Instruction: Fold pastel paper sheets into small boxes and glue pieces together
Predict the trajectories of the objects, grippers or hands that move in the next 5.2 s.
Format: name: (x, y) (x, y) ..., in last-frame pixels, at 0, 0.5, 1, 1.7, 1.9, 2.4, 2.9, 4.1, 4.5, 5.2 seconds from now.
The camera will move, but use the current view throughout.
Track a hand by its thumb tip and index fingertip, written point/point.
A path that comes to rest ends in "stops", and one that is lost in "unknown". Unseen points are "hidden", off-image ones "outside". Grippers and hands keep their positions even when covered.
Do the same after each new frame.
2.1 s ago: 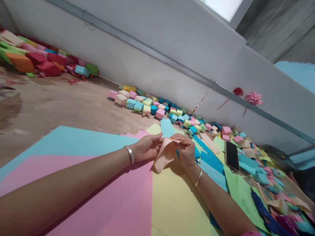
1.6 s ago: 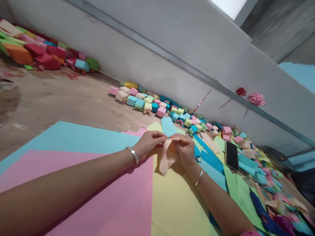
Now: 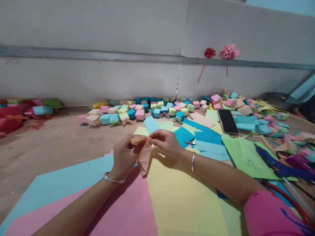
peach paper origami box: (144, 152) (147, 158) (147, 160) (149, 160) (149, 160) (150, 160) (151, 164) (149, 166) (151, 167) (153, 172)
left hand: (145, 141)/(145, 139) (148, 145)/(150, 142) (146, 144)/(149, 144) (147, 146)/(149, 146) (148, 146)/(148, 150) (146, 148)/(149, 148) (146, 148)/(152, 146) (151, 148)/(147, 148) (148, 152)/(148, 152) (149, 151)/(151, 156)
right hand: (150, 141)/(149, 138) (151, 141)/(151, 143) (153, 141)/(151, 143) (155, 144)/(152, 145) (157, 144)/(154, 146) (155, 145)/(152, 146) (154, 145)/(152, 145) (155, 149)/(158, 149) (159, 149)/(155, 149) (159, 150)/(155, 154)

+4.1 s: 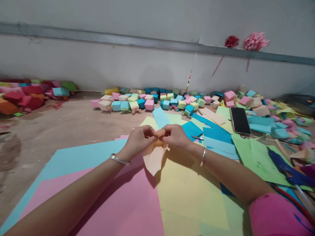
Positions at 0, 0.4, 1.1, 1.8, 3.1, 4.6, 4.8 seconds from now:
peach paper origami box: (156, 153) (158, 155) (159, 159) (161, 163) (158, 134) (154, 130) (157, 133)
left hand: (160, 137)/(155, 137) (156, 140)/(156, 140) (156, 140)/(157, 145) (155, 144)/(155, 150) (166, 144)/(167, 138) (150, 139)/(150, 140) (153, 142)/(152, 142)
right hand: (163, 138)/(165, 139) (166, 139)/(162, 138) (166, 140)/(162, 144) (166, 144)/(168, 147) (166, 135)/(167, 138) (160, 136)/(157, 137) (161, 136)/(161, 138)

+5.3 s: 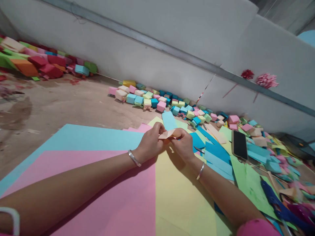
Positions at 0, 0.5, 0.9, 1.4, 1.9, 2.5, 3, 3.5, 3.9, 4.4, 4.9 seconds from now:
left hand: (164, 138)/(166, 132) (172, 139)/(170, 136) (166, 130)/(167, 132) (159, 130)/(162, 117) (166, 134)/(171, 131) (165, 135)/(169, 125) (169, 136)/(170, 137) (164, 132)/(165, 129) (169, 135)/(166, 135) (170, 138)/(173, 138) (170, 137)/(174, 139)
right hand: (170, 137)/(171, 134) (169, 138)/(169, 138) (167, 139)/(167, 137) (164, 141)/(165, 140) (167, 137)/(167, 137) (168, 136)/(168, 137) (173, 135)/(172, 135) (172, 133)/(170, 132) (171, 136)/(169, 133) (174, 136)/(170, 136) (175, 140)/(168, 138)

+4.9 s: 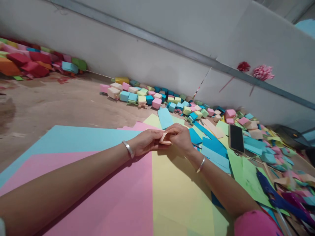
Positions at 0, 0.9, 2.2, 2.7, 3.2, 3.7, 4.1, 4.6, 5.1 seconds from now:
left hand: (166, 134)/(169, 136) (163, 131)/(168, 123) (170, 140)/(166, 121) (167, 129)/(167, 138) (168, 130)/(169, 142) (167, 130)/(171, 142) (166, 129)/(170, 140) stops
right hand: (171, 137)/(164, 135) (169, 130)/(173, 131) (168, 132)/(167, 132) (172, 132)/(172, 137) (170, 135)/(169, 139) (168, 138)/(168, 141) (170, 138)/(170, 142) (168, 138)/(169, 141) (170, 138)/(168, 140)

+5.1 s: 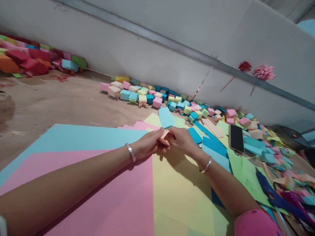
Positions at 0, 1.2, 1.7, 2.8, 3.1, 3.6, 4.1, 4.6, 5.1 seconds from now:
peach paper origami box: (165, 137) (163, 132) (164, 131) (167, 122) (149, 119) stops
light green square paper sheet: (179, 122) (179, 122) (179, 122) (179, 122) (179, 122) (179, 122) (179, 125) (183, 141) (182, 139)
left hand: (167, 127)/(170, 139) (159, 120)/(168, 132) (168, 126)/(169, 128) (171, 171)/(173, 173) (170, 167)/(173, 172) (169, 167)/(172, 172) (173, 147)/(163, 151) (171, 137)/(167, 120) (172, 140)/(169, 126)
right hand: (171, 137)/(168, 140) (162, 136)/(162, 139) (162, 134)/(163, 136) (171, 126)/(169, 128) (151, 121)/(150, 123) (178, 133)/(178, 125) (199, 126)/(194, 128) (204, 134)/(203, 135) (271, 192)/(265, 187)

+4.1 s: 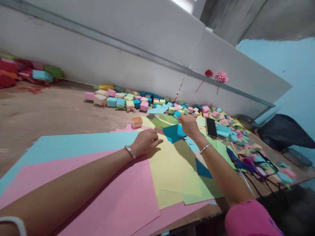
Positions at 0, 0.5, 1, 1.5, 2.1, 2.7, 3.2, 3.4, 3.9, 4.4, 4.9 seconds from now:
light green square paper sheet: (165, 120) (168, 128) (167, 129) (165, 127) (164, 133) (170, 141) (177, 135) (177, 134) (168, 147) (167, 151) (169, 152)
left hand: (163, 140)/(156, 145) (160, 131)/(155, 120) (162, 134)/(158, 124) (157, 131)/(156, 124) (155, 126)/(154, 128) (163, 131)/(160, 123) (164, 139)/(161, 143) (159, 136)/(161, 134) (162, 126)/(165, 135) (167, 135)/(160, 142) (170, 136)/(164, 148)
right hand: (181, 120)/(178, 123) (185, 124)/(184, 127) (228, 153)/(225, 152) outside (246, 218)/(243, 220) (180, 140)/(181, 144) (187, 136)/(187, 136) (191, 137)/(190, 129) (185, 146)/(179, 147) (177, 152)/(174, 152) (174, 145)/(177, 152)

